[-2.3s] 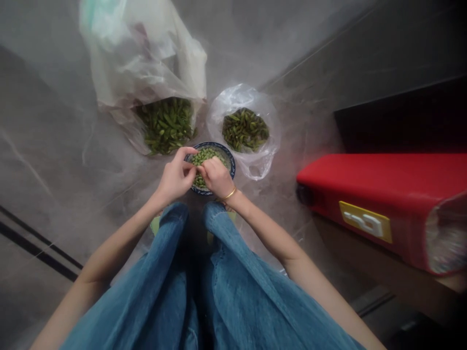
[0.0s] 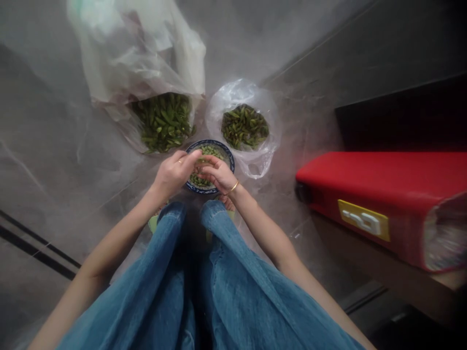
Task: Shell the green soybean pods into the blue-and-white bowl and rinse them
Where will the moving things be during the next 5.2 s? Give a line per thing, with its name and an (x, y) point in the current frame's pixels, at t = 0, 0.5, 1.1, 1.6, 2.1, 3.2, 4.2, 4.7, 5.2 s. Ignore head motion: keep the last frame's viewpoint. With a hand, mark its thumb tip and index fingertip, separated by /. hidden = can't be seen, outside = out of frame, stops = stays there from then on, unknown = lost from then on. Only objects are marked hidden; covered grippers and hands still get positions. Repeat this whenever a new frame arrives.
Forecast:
green soybean pod: hidden hidden (242, 145) (249, 144) (206, 164) (201, 167) (204, 166) hidden hidden
left hand: (192, 162)/(198, 152) (163, 142)/(170, 124) (188, 158)/(198, 150) (194, 163)/(203, 155) (202, 168)/(209, 154) (195, 170)/(204, 160) (198, 172)/(205, 162) (155, 138)/(157, 119) (171, 147)/(177, 133)
right hand: (199, 169)/(197, 161) (240, 145)/(241, 147) (240, 148)/(241, 144) (243, 143)/(246, 142) (208, 161)/(204, 167) (198, 165)/(203, 177) (204, 170)/(205, 168) (220, 159)/(217, 155) (247, 143)/(246, 141)

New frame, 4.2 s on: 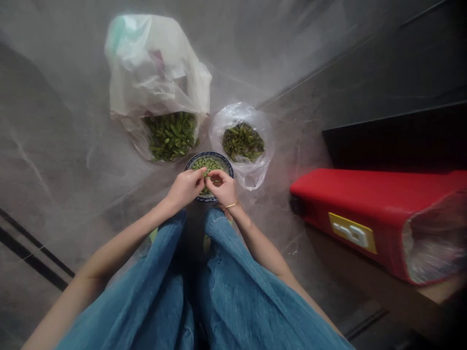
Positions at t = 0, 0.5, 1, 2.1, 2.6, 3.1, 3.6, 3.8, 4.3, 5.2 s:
green soybean pod: hidden hidden (247, 154) (213, 173) (213, 174) (208, 177) (209, 175) (205, 178) (217, 176) (210, 172)
left hand: (200, 180)/(207, 172) (164, 147)/(168, 131) (178, 156)/(184, 144) (207, 177)/(213, 169) (205, 178)/(217, 169) (202, 179)/(208, 166) (205, 179)/(214, 169) (203, 182)/(207, 168) (203, 180)/(213, 171) (207, 175)/(209, 161)
right hand: (206, 179)/(207, 177) (221, 170)/(218, 166) (246, 157)/(244, 154) (218, 169)/(210, 172) (216, 168)/(214, 184) (210, 175)/(212, 189) (209, 173)/(206, 185) (207, 178)/(210, 187) unknown

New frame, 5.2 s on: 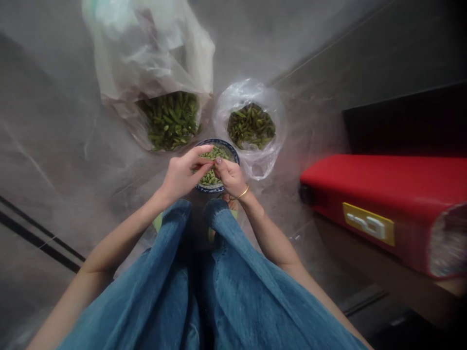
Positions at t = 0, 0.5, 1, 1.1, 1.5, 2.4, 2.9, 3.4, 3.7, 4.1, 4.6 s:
green soybean pod: hidden hidden hidden hidden (257, 145) (232, 154) (211, 160) (207, 162) (204, 164) (200, 166) (209, 165)
left hand: (210, 165)/(212, 149) (206, 160)/(209, 153) (206, 172)/(212, 163) (206, 173)/(211, 165) (216, 177)/(215, 171) (201, 156)/(200, 133) (205, 166)/(212, 152) (203, 169)/(210, 156) (202, 169)/(202, 159) (200, 169)/(193, 163) (205, 169)/(209, 162)
right hand: (218, 160)/(219, 177) (220, 157)/(219, 173) (189, 124)/(190, 103) (204, 122)/(203, 107) (256, 147)/(255, 145) (232, 155)/(234, 154) (216, 154)/(212, 173) (206, 160)/(208, 175) (205, 161)/(209, 177) (202, 163)/(210, 180) (211, 161)/(206, 172)

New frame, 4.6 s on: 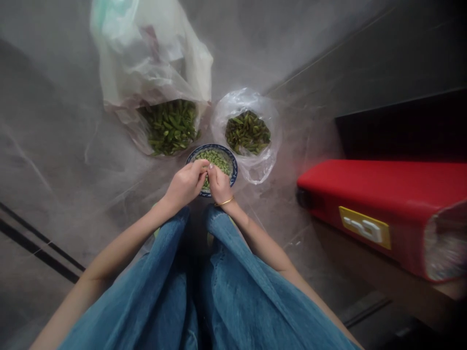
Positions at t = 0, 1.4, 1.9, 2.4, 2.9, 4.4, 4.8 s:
green soybean pod: hidden hidden hidden hidden (251, 140) (210, 166) (210, 168)
left hand: (204, 173)/(207, 166) (203, 173)/(206, 165) (197, 168)/(197, 159) (201, 167)/(204, 165) (176, 133)/(178, 116) (206, 166)/(207, 157) (208, 173)/(214, 157)
right hand: (210, 165)/(205, 176) (206, 170)/(206, 178) (204, 175)/(203, 175) (205, 172)/(208, 168) (248, 141)/(245, 135) (213, 161)/(201, 167) (213, 165)/(207, 172)

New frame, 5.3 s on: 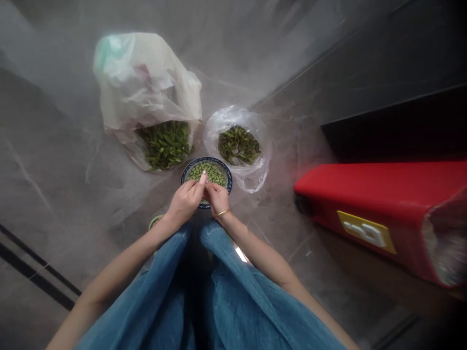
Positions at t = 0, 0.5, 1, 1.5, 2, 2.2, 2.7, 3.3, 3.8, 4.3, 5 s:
green soybean pod: hidden hidden hidden hidden hidden hidden hidden hidden hidden (240, 133) (203, 179)
left hand: (202, 189)/(208, 172) (201, 187)/(206, 174) (192, 179)/(194, 168) (197, 184)/(202, 174) (167, 155)/(172, 142) (178, 167)/(185, 162) (198, 180)/(198, 178) (202, 184)/(202, 184) (202, 188)/(202, 189) (200, 186)/(202, 183) (199, 183)/(198, 172)
right hand: (204, 179)/(202, 187) (204, 179)/(201, 190) (195, 183)/(194, 181) (200, 187)/(199, 180) (226, 166)/(223, 162) (242, 146)/(238, 142) (244, 148)/(244, 140) (241, 148)/(239, 144) (238, 142)/(236, 138) (239, 135)/(237, 135) (205, 178)/(203, 181)

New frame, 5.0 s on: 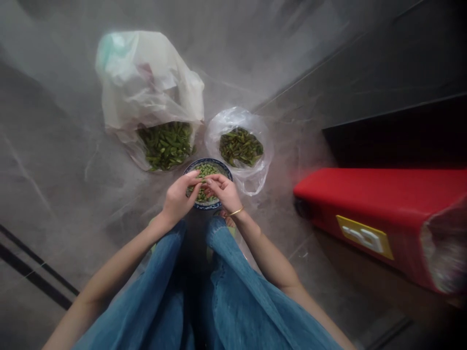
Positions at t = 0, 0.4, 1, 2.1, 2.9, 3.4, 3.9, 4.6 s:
green soybean pod: (204, 181) (208, 185) (204, 184) (203, 188) (199, 194) (199, 194) (201, 188) (200, 184)
left hand: (199, 184)/(199, 173) (203, 191)/(208, 184) (203, 190)/(207, 171) (199, 191)/(203, 175) (197, 198)/(195, 186) (199, 197)/(196, 188) (199, 189)/(196, 182) (198, 183)/(192, 177)
right hand: (206, 180)/(204, 182) (211, 179)/(209, 198) (204, 184)/(206, 197) (203, 184)/(204, 195) (199, 196)/(207, 203) (200, 195)/(209, 201) (203, 187)/(206, 196) (200, 185)/(201, 193)

